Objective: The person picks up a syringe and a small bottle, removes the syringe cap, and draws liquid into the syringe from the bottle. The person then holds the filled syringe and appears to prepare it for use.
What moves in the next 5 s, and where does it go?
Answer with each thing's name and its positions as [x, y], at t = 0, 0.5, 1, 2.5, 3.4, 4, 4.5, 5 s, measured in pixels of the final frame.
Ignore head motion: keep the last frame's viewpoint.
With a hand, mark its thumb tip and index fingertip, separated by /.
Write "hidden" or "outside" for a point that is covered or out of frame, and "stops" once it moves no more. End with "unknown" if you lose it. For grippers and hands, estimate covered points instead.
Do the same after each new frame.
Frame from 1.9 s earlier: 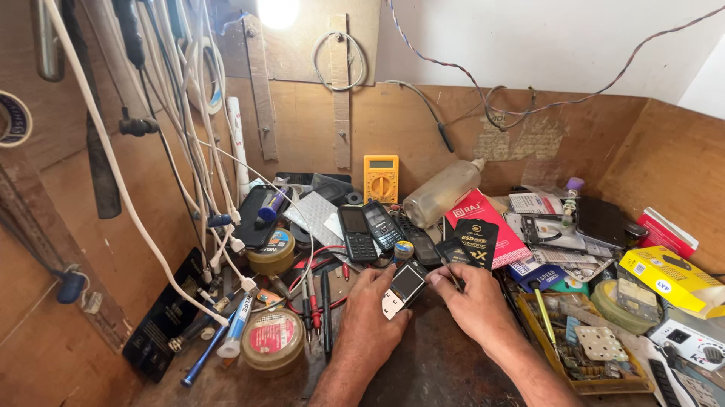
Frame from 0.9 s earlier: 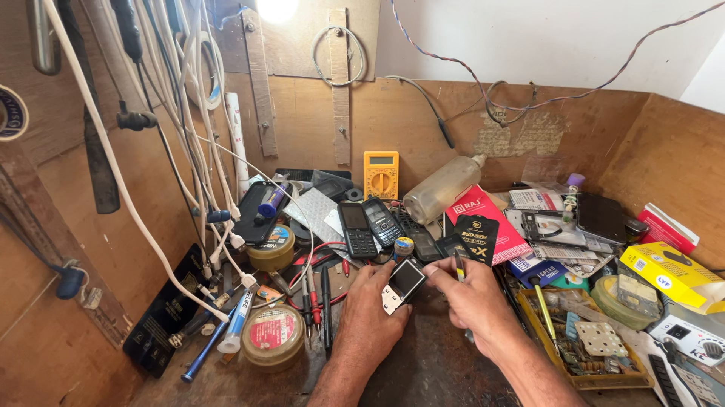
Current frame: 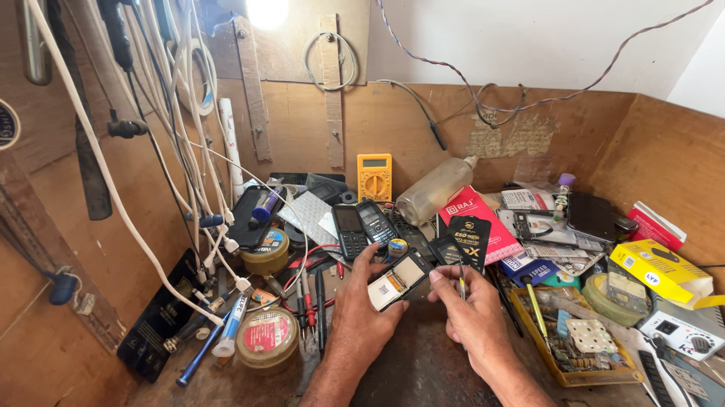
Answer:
opened keypad phone body: [398, 282] [406, 284] [408, 287] [403, 295] [406, 292] [404, 290] [404, 289] [396, 294]
yellow and white utility knife: [462, 289] [469, 289] [473, 289] hidden [510, 282] [526, 293] [529, 297] [532, 301]
left hand: [405, 307]/[375, 243] [408, 312]/[383, 251] [408, 313]/[394, 270] [408, 317]/[387, 271] [413, 314]/[399, 271] [411, 305]/[395, 268] [408, 302]/[395, 270] [405, 249]/[394, 225]
right hand: [437, 277]/[436, 278] [441, 276]/[439, 282] [444, 279]/[441, 284] [464, 274]/[456, 268] [502, 290]/[514, 275] [538, 281]/[538, 272] [494, 283]/[493, 273] [432, 292]/[434, 279]

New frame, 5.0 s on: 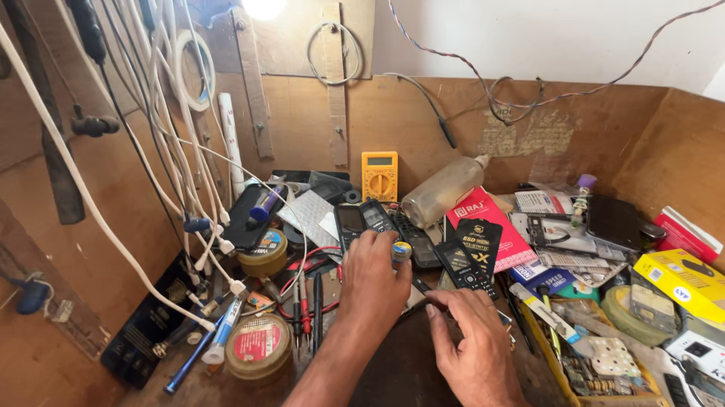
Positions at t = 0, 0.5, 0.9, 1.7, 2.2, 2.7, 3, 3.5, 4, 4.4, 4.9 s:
small paste jar: [400, 256] [403, 253] [384, 272] [375, 281] [373, 282] [379, 284] [374, 286] [357, 276] [350, 288] [352, 292] [349, 285]
small jar lid with blue and yellow label: [401, 249] [403, 248] [387, 266] [386, 279] [387, 277] [387, 283] [383, 285] [400, 266] [393, 274] [383, 274] [389, 279]
left hand: [405, 261]/[394, 236] [408, 255]/[396, 241] [389, 283]/[382, 249] [374, 296]/[362, 259] [370, 292]/[360, 261] [363, 265]/[361, 280] [357, 261]/[360, 284] [329, 253]/[346, 275] [323, 254]/[352, 279] [325, 253]/[356, 281] [326, 258]/[357, 281]
right hand: [433, 311]/[435, 296] [436, 308]/[438, 297] [432, 310]/[435, 297] [379, 287]/[379, 274] [384, 278]/[384, 272] [384, 273]/[377, 297] [376, 279]/[369, 281] [385, 278]/[386, 252] [380, 282]/[378, 256] [375, 283]/[370, 260] [391, 288]/[393, 271]

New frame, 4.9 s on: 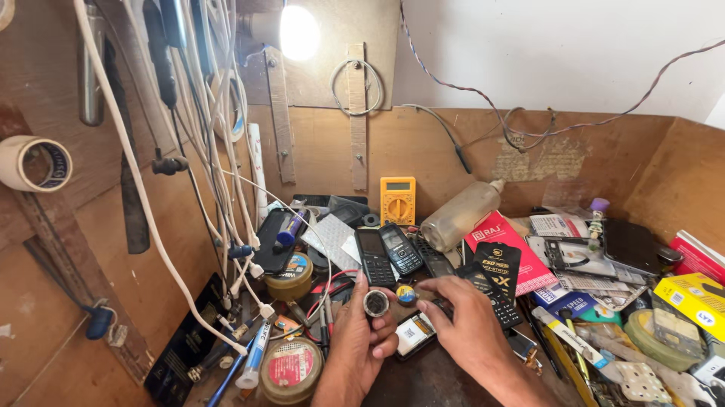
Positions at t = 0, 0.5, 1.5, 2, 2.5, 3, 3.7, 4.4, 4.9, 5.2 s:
small paste jar: [376, 303] [384, 290] [402, 305] [409, 308] stops
purple flux syringe tube: [290, 230] [290, 230] [290, 230] [290, 230] [304, 228] [306, 227] [305, 266] [414, 307] [452, 299] [343, 285]
left hand: [358, 276]/[388, 299] [392, 279]/[388, 280] [416, 311]/[396, 297] [396, 278]/[377, 259] [290, 253]/[290, 245] [300, 247]/[297, 240] [300, 282]/[281, 271] [400, 333]/[414, 323] [433, 319]/[436, 315] [349, 303]/[339, 283]
right hand: [422, 305]/[423, 289] [446, 330]/[447, 313] [472, 327]/[474, 312] [468, 324]/[472, 313] [465, 327]/[468, 311] [466, 327]/[469, 312] [475, 325]/[479, 311] [473, 331]/[469, 316] [474, 329]/[468, 318] [464, 322]/[464, 315]

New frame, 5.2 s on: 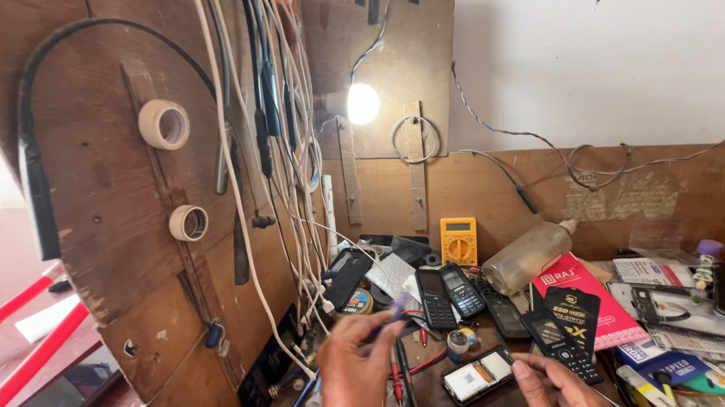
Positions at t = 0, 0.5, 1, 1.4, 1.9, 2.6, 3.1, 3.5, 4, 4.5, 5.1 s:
purple flux syringe tube: [394, 313] [369, 296] [350, 282] [337, 272] stops
blue and white Relife syringe: [325, 373] [325, 373] [325, 373] [325, 373] [323, 389] [406, 344] [510, 343] [524, 350] [512, 344] [512, 341] [506, 351]
small blue syringe cap: hidden hidden hidden hidden hidden [436, 297] [472, 305] [499, 311] [487, 312] [492, 310] hidden
left hand: [395, 327]/[388, 309] [350, 274]/[348, 277] [323, 291]/[324, 295] [297, 326]/[308, 323] [328, 360]/[324, 344] [412, 332]/[419, 334] [497, 321]/[496, 312] [499, 306]/[514, 307] [491, 309]/[503, 312] [493, 304]/[502, 313] [485, 310]/[491, 317]
right hand: [516, 362]/[518, 355] [517, 360]/[522, 352] [514, 368]/[515, 360] [517, 373]/[520, 364] [513, 372]/[515, 363] [528, 362]/[520, 352] [534, 363]/[523, 359] [548, 352]/[518, 359] [530, 355]/[525, 350] [533, 355]/[525, 351] [527, 358]/[515, 372]

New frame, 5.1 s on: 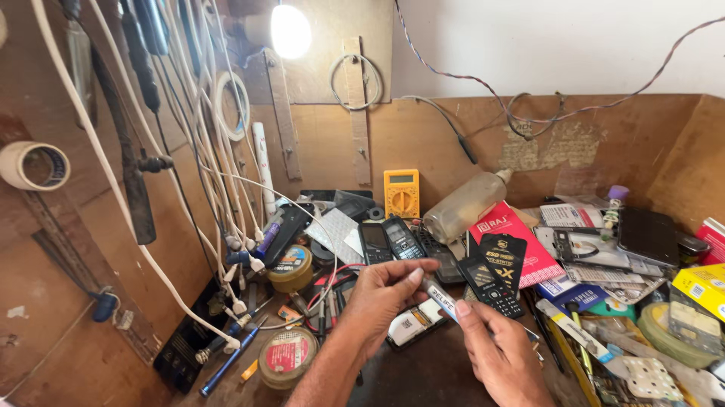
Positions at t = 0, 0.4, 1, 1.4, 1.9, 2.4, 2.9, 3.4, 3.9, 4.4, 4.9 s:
blue and white Relife syringe: [445, 302] [461, 299] [459, 299] [408, 311] [261, 288] [230, 304] [255, 287] [254, 287] [253, 286] [270, 291] [340, 329]
translucent syringe plunger: hidden hidden hidden hidden hidden hidden hidden hidden hidden [288, 295] [368, 317]
left hand: [423, 263]/[429, 270] [388, 279]/[378, 281] [385, 292]/[380, 286] [417, 299]/[419, 308] [262, 256]/[274, 265] [223, 317]/[217, 316] [239, 297]/[241, 296] [243, 297]/[240, 290] [255, 296]/[240, 274] [284, 302]/[285, 304] [365, 324]/[363, 319]
right hand: [464, 307]/[453, 322] [500, 291]/[444, 307] [490, 296]/[450, 306] [436, 319]/[426, 312] [308, 368]/[314, 341] [367, 338]/[369, 322] [382, 340]/[382, 326] [386, 339]/[386, 323] [390, 336]/[393, 314] [390, 336]/[392, 320] [395, 331]/[391, 305]

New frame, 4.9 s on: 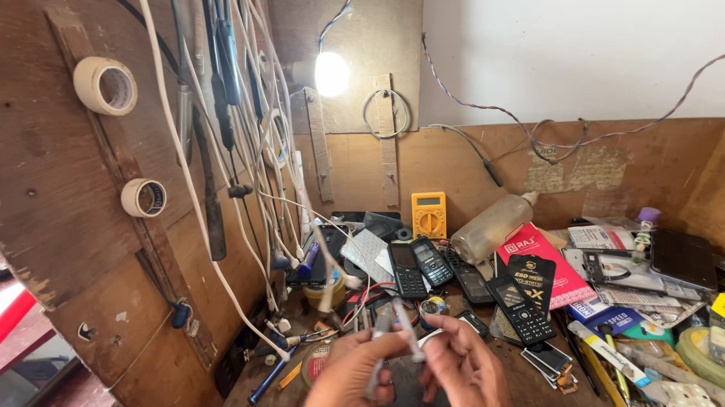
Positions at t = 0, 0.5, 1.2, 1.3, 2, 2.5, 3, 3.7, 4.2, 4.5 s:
blue and white Relife syringe: [381, 339] [406, 324] [428, 302] [429, 301] [433, 308] [431, 305] [434, 302] stops
translucent syringe plunger: [407, 329] [508, 307] [488, 330] [486, 331] [495, 351] [525, 348] [489, 333] [472, 344] [518, 333] [495, 342]
left hand: [404, 335]/[401, 331] [401, 310]/[406, 302] [419, 288]/[433, 293] [419, 287]/[433, 293] [427, 293]/[434, 297] [421, 292]/[427, 295] [426, 289]/[435, 293] [435, 296]/[435, 294] [426, 288]/[440, 293] [428, 291]/[440, 295]
right hand: [432, 342]/[427, 319] [521, 332]/[515, 313] [499, 340]/[497, 325] [496, 341]/[495, 328] [474, 339]/[475, 331] [514, 346]/[520, 335] [494, 347]/[477, 341] [478, 352]/[471, 351] [512, 338]/[512, 325] [496, 343]/[498, 332]

